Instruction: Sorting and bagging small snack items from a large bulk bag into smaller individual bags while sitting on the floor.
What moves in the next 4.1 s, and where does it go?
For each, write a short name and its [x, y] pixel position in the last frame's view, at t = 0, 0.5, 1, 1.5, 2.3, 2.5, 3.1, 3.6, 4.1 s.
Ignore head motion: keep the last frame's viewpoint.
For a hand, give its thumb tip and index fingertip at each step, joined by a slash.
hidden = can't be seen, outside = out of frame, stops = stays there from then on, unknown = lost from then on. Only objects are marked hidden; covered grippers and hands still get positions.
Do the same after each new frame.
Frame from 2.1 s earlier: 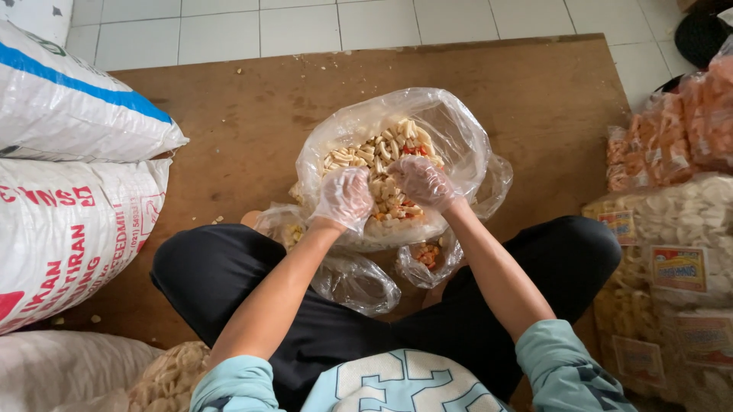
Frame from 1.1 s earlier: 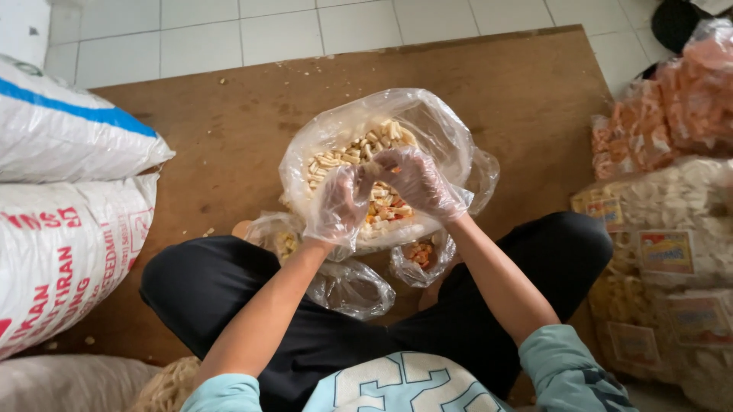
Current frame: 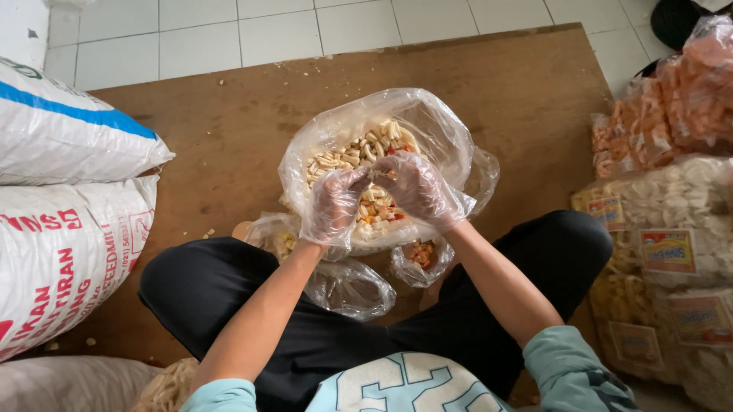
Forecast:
greenish-beige snack pieces: [376, 174] [379, 178] [450, 154] [512, 133] hidden hidden hidden hidden hidden
left hand: [376, 181]/[374, 178] [390, 184]/[383, 175] [484, 139]/[476, 137] [506, 135]/[502, 142] [465, 122]/[463, 130] [397, 137]/[391, 140] [365, 201]/[360, 189] stops
right hand: [370, 183]/[377, 171] [383, 180]/[381, 169] [475, 135]/[482, 123] [514, 138]/[525, 136] [495, 143]/[495, 136] [461, 152]/[460, 150] [428, 165]/[432, 166] [442, 147]/[402, 152] [377, 159]/[383, 174]

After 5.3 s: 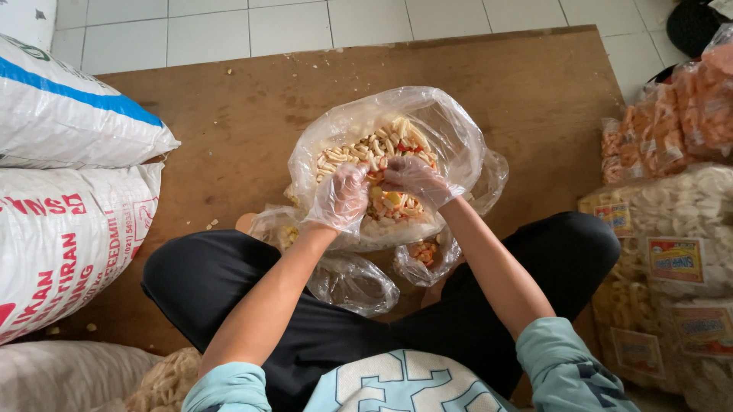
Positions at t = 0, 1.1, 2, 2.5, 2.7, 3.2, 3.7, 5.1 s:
red-orange snack pieces: [374, 176] [374, 178] [373, 173] [371, 172] [372, 172] [379, 174] [427, 182] hidden
left hand: [367, 181]/[369, 168] [366, 178]/[373, 171] [380, 181]/[377, 166] [369, 176]/[374, 167] [374, 176]/[374, 170] [382, 177]/[379, 178] [414, 187]/[419, 186] [449, 219]/[454, 217]
right hand: [381, 172]/[378, 168] [375, 178]/[375, 170] [381, 177]/[375, 160] [375, 173]/[378, 163] [375, 173]/[376, 163] [371, 180]/[372, 177] [436, 191]/[439, 185] [529, 186]/[484, 186]

